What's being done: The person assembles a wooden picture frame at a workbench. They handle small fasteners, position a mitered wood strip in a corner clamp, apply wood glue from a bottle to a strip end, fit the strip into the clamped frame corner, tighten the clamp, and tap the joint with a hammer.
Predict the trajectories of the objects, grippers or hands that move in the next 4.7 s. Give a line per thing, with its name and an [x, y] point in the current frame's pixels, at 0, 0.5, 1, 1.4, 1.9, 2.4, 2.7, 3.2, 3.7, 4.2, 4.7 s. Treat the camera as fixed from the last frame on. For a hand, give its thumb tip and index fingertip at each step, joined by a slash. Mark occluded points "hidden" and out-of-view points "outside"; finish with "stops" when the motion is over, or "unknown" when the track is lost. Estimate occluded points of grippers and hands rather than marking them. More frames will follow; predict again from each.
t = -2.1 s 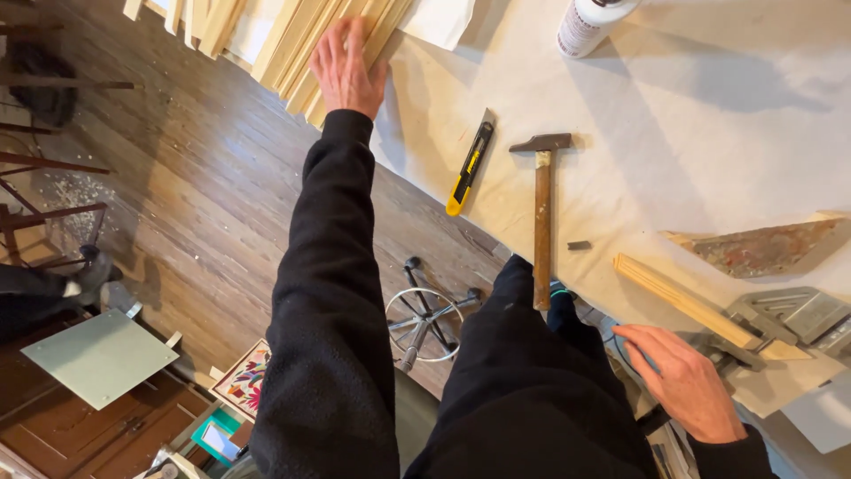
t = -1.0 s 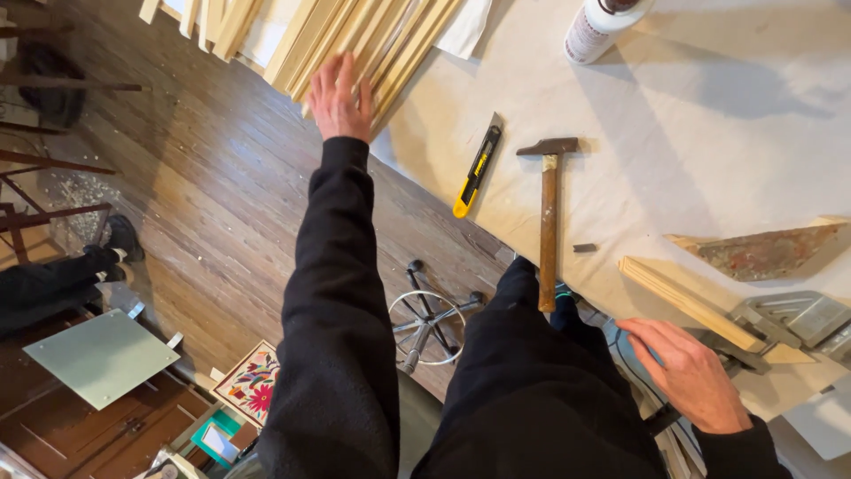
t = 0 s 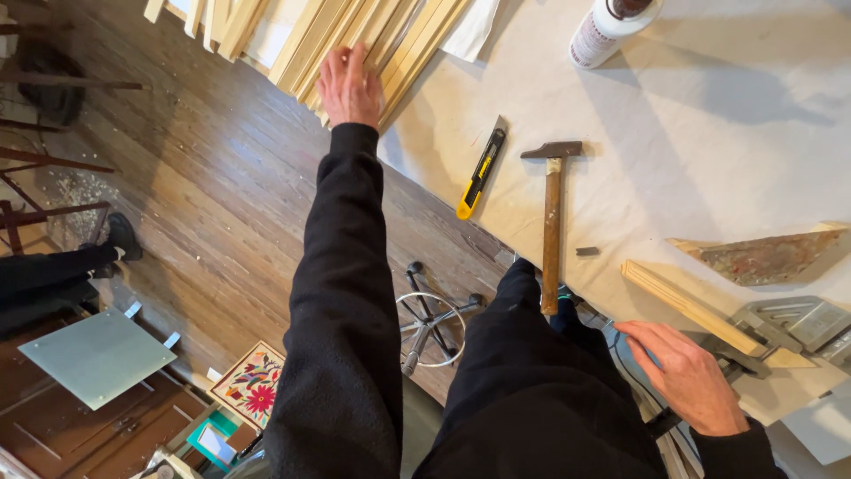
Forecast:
left hand: [375, 73]/[370, 60] [378, 65]/[368, 47] [394, 74]/[386, 48] [402, 76]/[397, 71] [357, 66]/[349, 53] [359, 48]/[353, 39] [370, 51]/[361, 41] [360, 38]/[352, 21] [390, 39]/[375, 29] [387, 25]/[392, 34] [382, 31]/[367, 26]

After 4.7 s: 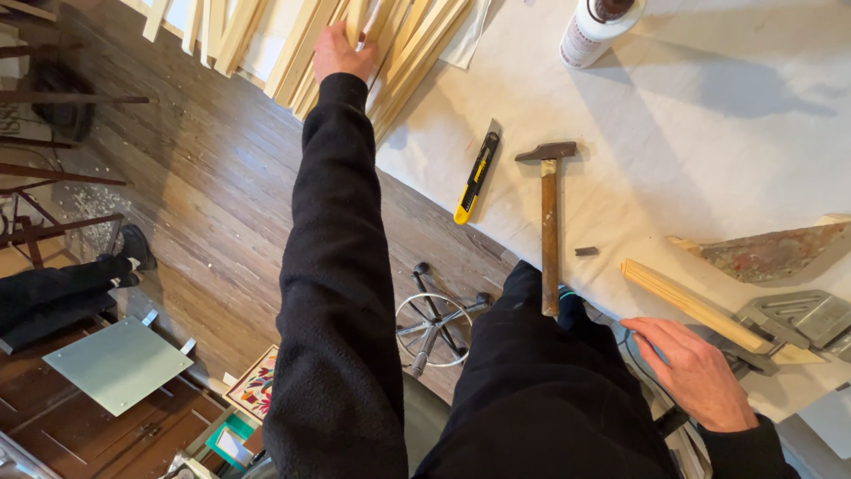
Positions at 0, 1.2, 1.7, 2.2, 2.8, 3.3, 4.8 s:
pair of mitered pale wood strips: [356, 16] [367, 23] [591, 178] [620, 76] [618, 73] [584, 160] [620, 395]
pair of mitered pale wood strips: hidden [394, 18] [617, 196] [640, 106] [667, 109] stops
left hand: [372, 40]/[357, 36] [384, 35]/[362, 18] [594, 225]/[582, 204] [644, 88]/[615, 62] [634, 69]/[611, 73] [614, 163]/[595, 147] [575, 400]/[573, 383]
right hand: [639, 342]/[630, 320] [620, 336]/[613, 317] [629, 339]/[622, 321] [628, 347]/[625, 329] [627, 356]/[624, 336] [630, 360]/[626, 342] [661, 414]/[656, 386]

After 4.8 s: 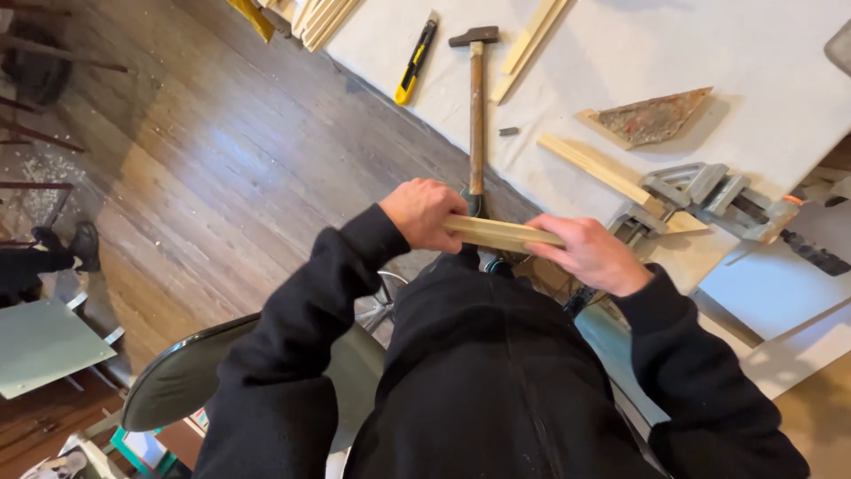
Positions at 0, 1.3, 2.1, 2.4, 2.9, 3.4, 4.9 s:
pair of mitered pale wood strips: [495, 234] [516, 140] [532, 128] [515, 138] [466, 146] [463, 143] [455, 146]
left hand: [455, 237]/[454, 223] [510, 119]/[509, 94] [524, 159]/[521, 100] [500, 161]/[511, 106] [498, 163]/[496, 106] [491, 160]/[491, 109] [479, 155]/[480, 104]
right hand: [527, 250]/[527, 230] [516, 194]/[516, 188] [551, 110]/[553, 105] [541, 114]/[541, 103] [517, 110]/[525, 96] [516, 111]/[525, 95] [505, 103]/[515, 95]

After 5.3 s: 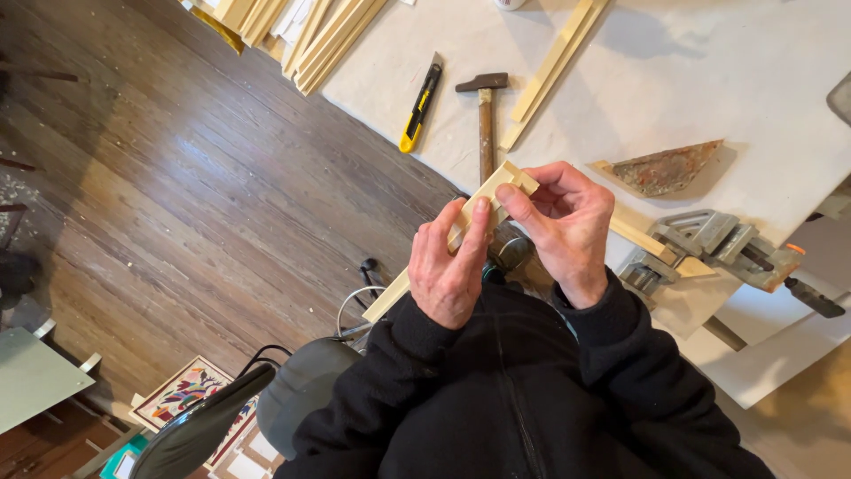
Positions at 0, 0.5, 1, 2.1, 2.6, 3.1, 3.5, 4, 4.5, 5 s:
white glue bottle with brown nozzle: [511, 4] [511, 4] [511, 4] [551, 94] [630, 59] [762, 41] [638, 75] [606, 85] [594, 85] [591, 89]
pair of mitered pale wood strips: [456, 232] [442, 223] [416, 233] [406, 261] [427, 260] [423, 259] [421, 259] [431, 252] stops
left hand: [485, 240]/[484, 200] [464, 219]/[465, 187] [434, 236]/[429, 202] [438, 255]/[436, 222] [456, 268]/[462, 225] [454, 264]/[458, 223] [451, 261]/[457, 224] [461, 260]/[467, 220] stops
right hand: [509, 190]/[516, 180] [483, 200]/[485, 173] outside/[494, 19] [523, 123]/[533, 78] [649, 60]/[627, 30] outside [609, 108]/[623, 101] [624, 80]/[608, 41] [611, 76]/[610, 48] [606, 77]/[609, 59]

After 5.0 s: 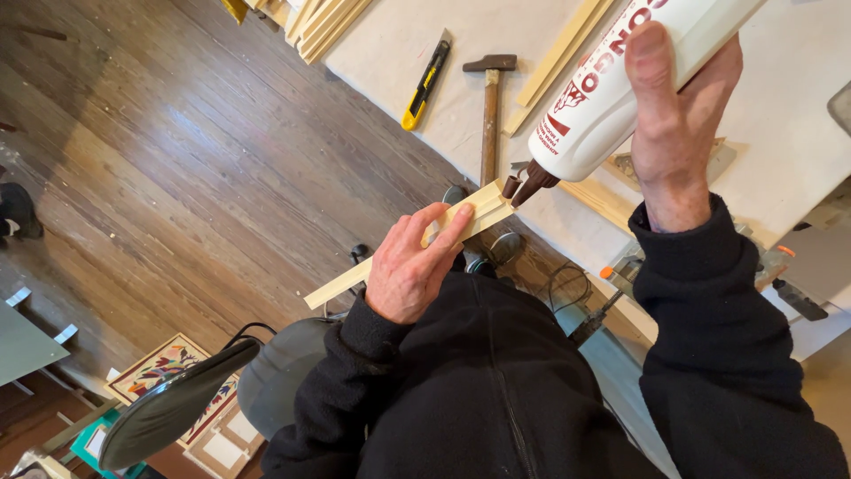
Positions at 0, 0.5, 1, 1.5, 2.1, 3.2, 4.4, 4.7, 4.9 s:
white glue bottle with brown nozzle: [628, 69] [618, 58] outside outside outside hidden hidden hidden hidden
pair of mitered pale wood strips: [423, 239] [423, 242] [413, 241] [407, 233] [422, 230] [513, 334] stops
left hand: [453, 253]/[467, 205] [458, 251]/[470, 208] [443, 252]/[457, 209] [440, 244]/[451, 199] [446, 253]/[465, 207] [526, 367]/[577, 337] [525, 375]/[577, 342] [521, 369]/[574, 338] [521, 366]/[574, 335]
right hand: [648, 54]/[649, 38] [645, 48]/[655, 23] outside outside [555, 175]/[534, 165] [663, 354]/[634, 339] [676, 360]/[653, 337] [682, 370]/[652, 344] [699, 415]/[665, 391]

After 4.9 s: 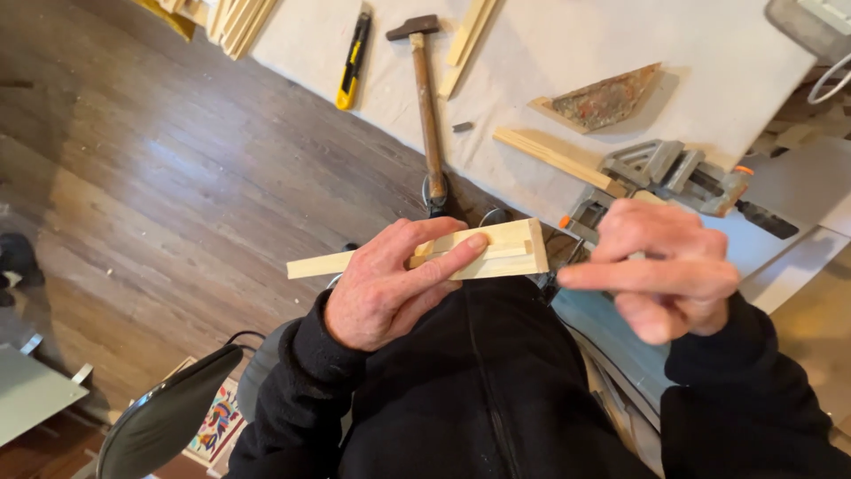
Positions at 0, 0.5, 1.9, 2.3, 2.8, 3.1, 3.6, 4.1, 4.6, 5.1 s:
pair of mitered pale wood strips: [428, 257] [421, 257] [427, 253] [429, 253] [432, 251] [433, 249] [440, 238] [435, 207] [434, 212] [519, 215]
left hand: [449, 287]/[480, 238] [449, 284]/[480, 238] [457, 283]/[482, 235] [455, 284]/[481, 236] [453, 283]/[481, 235] [455, 281]/[483, 233] [451, 269]/[484, 223] [438, 243]/[478, 207] [461, 239]/[510, 214] [544, 251]/[584, 226]
right hand: [617, 291]/[569, 269] [581, 278]/[546, 256] [598, 261]/[551, 213] [610, 268]/[567, 220] [633, 320]/[574, 246] [639, 323]/[573, 268] [660, 306]/[608, 261] [615, 282]/[598, 262] [635, 320]/[618, 286] [683, 283]/[678, 251]

